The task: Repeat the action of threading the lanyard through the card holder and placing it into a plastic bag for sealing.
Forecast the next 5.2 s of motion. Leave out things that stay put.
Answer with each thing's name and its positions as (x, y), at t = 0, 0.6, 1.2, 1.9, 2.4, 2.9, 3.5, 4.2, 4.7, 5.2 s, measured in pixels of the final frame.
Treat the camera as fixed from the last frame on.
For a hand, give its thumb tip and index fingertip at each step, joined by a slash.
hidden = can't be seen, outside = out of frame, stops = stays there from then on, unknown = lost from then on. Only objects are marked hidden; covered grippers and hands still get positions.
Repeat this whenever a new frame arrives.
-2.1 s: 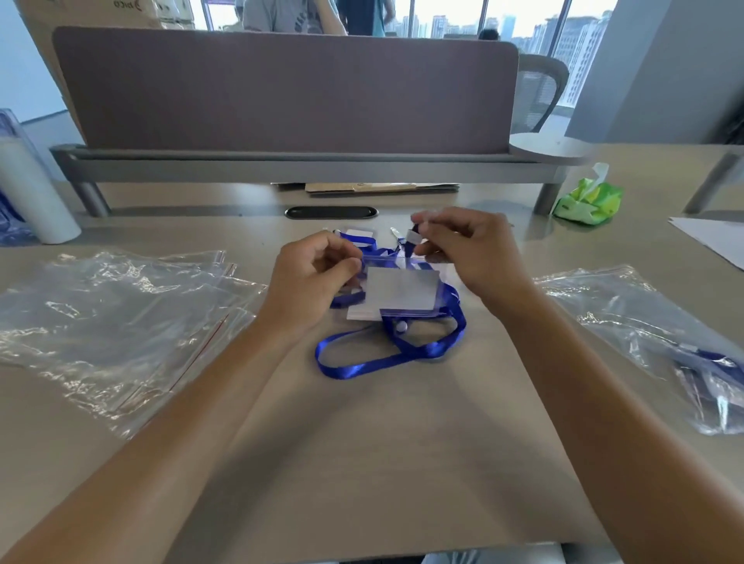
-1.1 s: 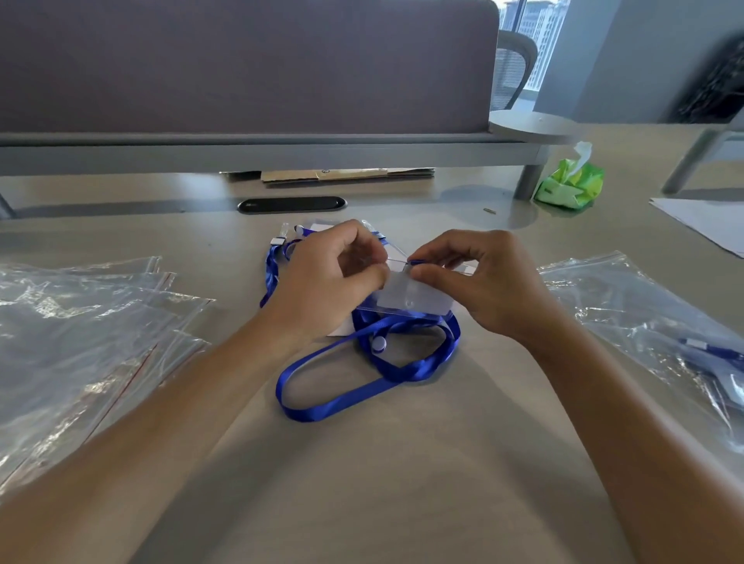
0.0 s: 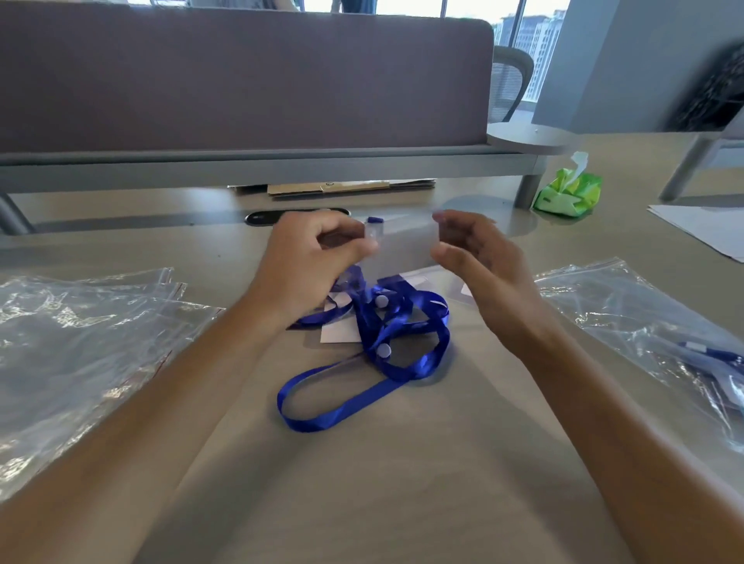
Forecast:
clear card holder with white card: (401, 244) (360, 210) (377, 262) (388, 200) (365, 215) (400, 276) (405, 287) (413, 286) (402, 289) (351, 311)
blue lanyard: (360, 349) (354, 354) (433, 253) (392, 250) (367, 251) (390, 263) (395, 272) (395, 272) (387, 275) (334, 303)
left hand: (374, 242)/(374, 230) (340, 206)/(336, 212) (362, 246)/(369, 235) (337, 199)/(351, 185) (324, 213)/(333, 215) (381, 257)/(382, 257) (374, 274)/(385, 273) (373, 264)/(383, 265) (379, 260)/(386, 256) (326, 289)/(330, 281)
right hand: (435, 248)/(435, 220) (366, 266)/(356, 286) (395, 192)/(410, 206) (400, 247)/(390, 263) (386, 263)/(413, 289) (410, 234)/(405, 237) (407, 245)/(408, 242) (413, 243)/(412, 241) (395, 250)/(397, 267) (348, 277)/(337, 263)

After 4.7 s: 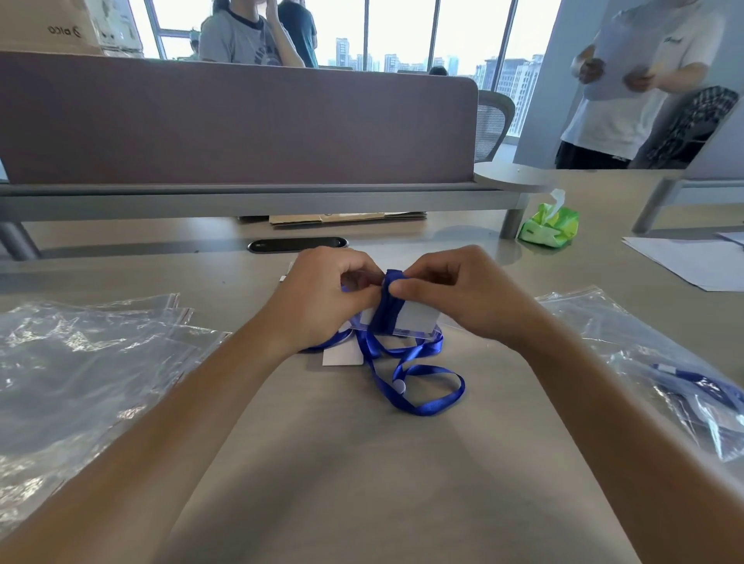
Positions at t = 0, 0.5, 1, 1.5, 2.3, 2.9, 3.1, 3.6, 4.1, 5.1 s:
clear card holder with white card: (402, 315) (355, 336) (255, 367) (236, 394) (238, 407) (242, 392) (215, 428) (244, 436) (249, 424) (357, 421)
blue lanyard: (388, 302) (340, 328) (227, 358) (215, 373) (224, 391) (241, 379) (235, 410) (271, 413) (257, 404) (367, 407)
clear zip bag: (93, 384) (93, 384) (93, 384) outside outside (8, 466) (18, 471) (89, 477) (150, 440) (319, 401)
left hand: (380, 289)/(387, 286) (333, 315)/(337, 308) (207, 350)/(194, 311) (166, 420)/(114, 410) (163, 377)/(173, 381) (215, 398)/(221, 405) (214, 392)/(223, 395) (261, 376)/(273, 382) (280, 331)/(299, 329) (234, 143)/(238, 141)
right hand: (396, 280)/(397, 296) (353, 305)/(344, 292) (230, 333)/(230, 324) (215, 347)/(224, 343) (242, 351)/(245, 358) (254, 363)/(255, 373) (273, 383)/(269, 402) (280, 447)/(279, 456) (263, 457)/(274, 462) (507, 194)/(513, 178)

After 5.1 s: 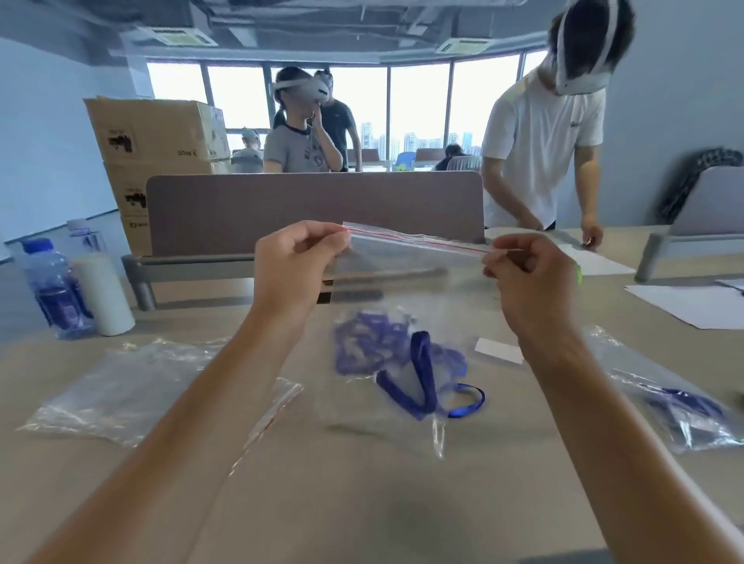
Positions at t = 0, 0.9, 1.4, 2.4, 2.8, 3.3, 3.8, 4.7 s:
clear card holder with white card: (409, 390) (407, 411) (407, 415) (406, 428) (433, 413) (471, 376) (534, 375) outside
blue lanyard: (415, 381) (411, 425) (407, 430) (411, 443) (433, 428) (477, 388) (540, 384) outside
clear zip bag: (405, 337) (395, 354) (395, 362) (411, 373) (429, 352) (465, 318) (526, 317) (715, 359)
left hand: (345, 235)/(348, 233) (386, 232)/(389, 232) (387, 243)/(390, 244) (397, 252)/(398, 260) (395, 233)/(396, 240) (413, 209)/(418, 221) (477, 207)/(478, 217) (616, 265)/(617, 268)
right hand: (493, 255)/(493, 246) (407, 240)/(408, 244) (404, 253)/(408, 260) (437, 278)/(444, 285) (488, 277)/(492, 284) (551, 261)/(556, 270) (634, 259)/(638, 265) outside

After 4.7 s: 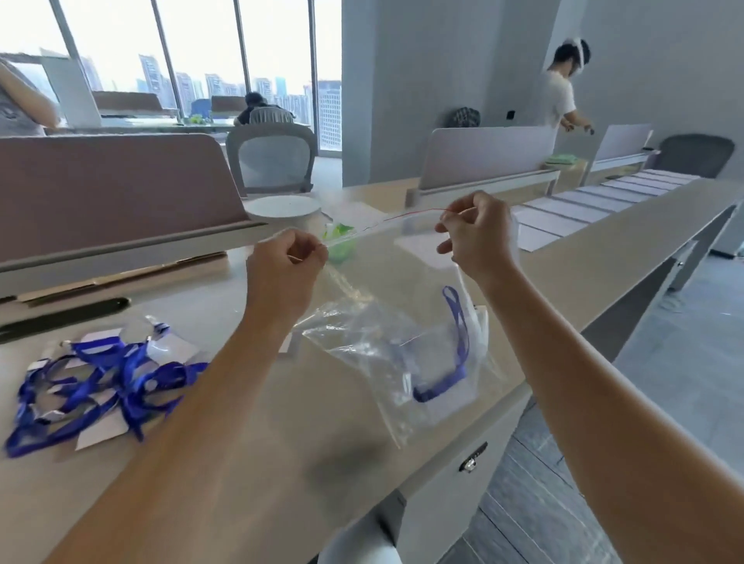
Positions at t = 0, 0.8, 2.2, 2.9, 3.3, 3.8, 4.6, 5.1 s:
clear card holder with white card: (439, 374) (411, 352) stops
blue lanyard: (451, 355) (427, 342) stops
clear zip bag: (407, 323) (392, 343) stops
clear card holder with white card: (285, 342) (285, 342) (305, 490) (140, 460) (113, 419) (121, 441) (41, 394) (11, 359)
blue lanyard: (163, 393) (163, 393) (163, 393) (163, 393) (166, 412) (175, 411) (11, 317) (91, 374)
left hand: (322, 248)/(323, 251) (253, 324)/(251, 319) outside/(267, 514) (37, 514)/(44, 505) (16, 451)/(22, 447) (20, 473)/(29, 463) outside outside
right hand: (449, 212)/(447, 215) (324, 321)/(326, 313) outside/(323, 538) (159, 446)/(153, 466) (176, 431)/(155, 420) (191, 376)/(185, 383) outside (35, 219)/(19, 226)

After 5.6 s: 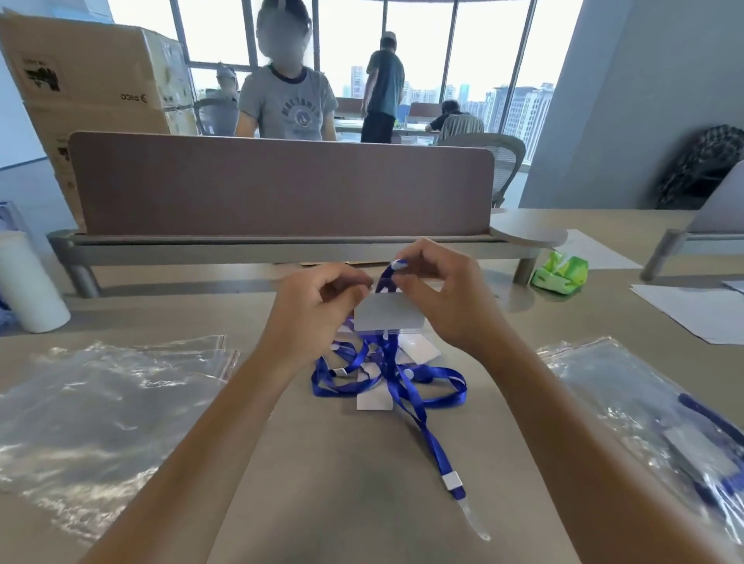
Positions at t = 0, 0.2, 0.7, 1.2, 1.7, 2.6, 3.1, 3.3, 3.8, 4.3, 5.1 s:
clear card holder with white card: (387, 310) (380, 299) (371, 300) (383, 308) (383, 308) (337, 268) (359, 302) (371, 321) (374, 275) (335, 260) (350, 272)
blue lanyard: (409, 395) (407, 383) (399, 383) (403, 387) (402, 387) (368, 375) (388, 309) (394, 283) (365, 279) (333, 274) (345, 282)
left hand: (359, 285)/(372, 277) (356, 275)/(367, 272) (349, 278)/(357, 275) (377, 292)/(375, 283) (377, 288)/(377, 280) (328, 258)/(326, 262) (348, 290)/(352, 288) (361, 307)/(369, 306) (351, 266)/(355, 257) (309, 251)/(313, 248) (335, 264)/(334, 263)
right hand: (400, 273)/(394, 271) (401, 266)/(380, 269) (375, 283)/(368, 273) (378, 284)/(374, 279) (378, 279)/(373, 273) (346, 310)/(332, 323) (377, 272)/(373, 280) (387, 267)/(388, 269) (385, 283)/(373, 287) (361, 298)/(354, 302) (379, 285)/(362, 285)

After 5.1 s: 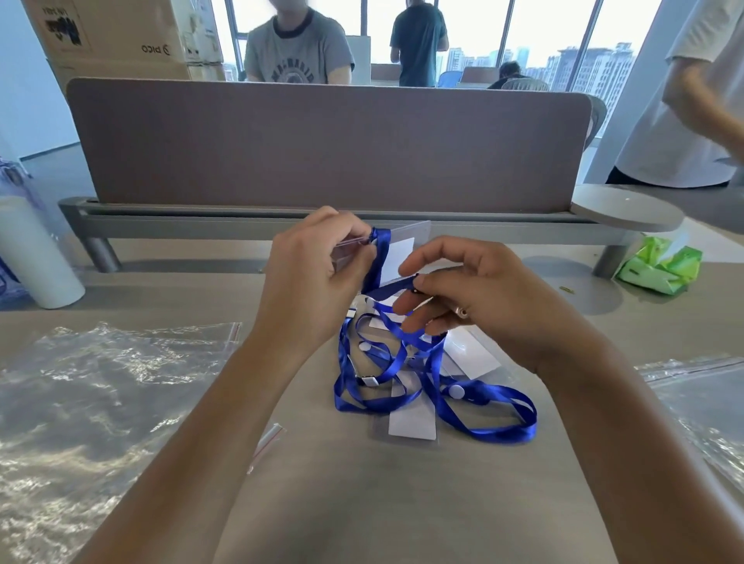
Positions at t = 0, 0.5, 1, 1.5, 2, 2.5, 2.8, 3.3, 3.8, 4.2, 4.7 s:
clear card holder with white card: (386, 256) (390, 255) (410, 293) (416, 302) (412, 299) (408, 308) (360, 344) (272, 458) (278, 489) (262, 465) (281, 465)
blue lanyard: (379, 270) (388, 267) (397, 293) (402, 296) (395, 293) (397, 303) (343, 338) (265, 450) (263, 463) (259, 470) (279, 458)
clear zip bag: (116, 428) (116, 428) (116, 428) (116, 428) (116, 428) (116, 428) (116, 428) (116, 428) (120, 436) (101, 443) (128, 462)
left hand: (366, 245)/(365, 243) (374, 253)/(377, 253) (393, 276)/(398, 274) (397, 282)/(407, 277) (393, 275)/(397, 271) (393, 281)/(390, 267) (317, 311)/(325, 305) (172, 480)/(152, 413) (173, 469)/(169, 464) (174, 460)/(182, 468) (233, 505)/(244, 510)
right hand: (426, 277)/(402, 276) (412, 271)/(401, 265) (420, 264)/(412, 258) (425, 260)/(434, 259) (409, 270)/(404, 270) (408, 282)/(400, 272) (350, 325)/(348, 311) (264, 431)/(273, 415) (281, 434)/(285, 430) (294, 429)/(295, 438) (314, 436)/(321, 438)

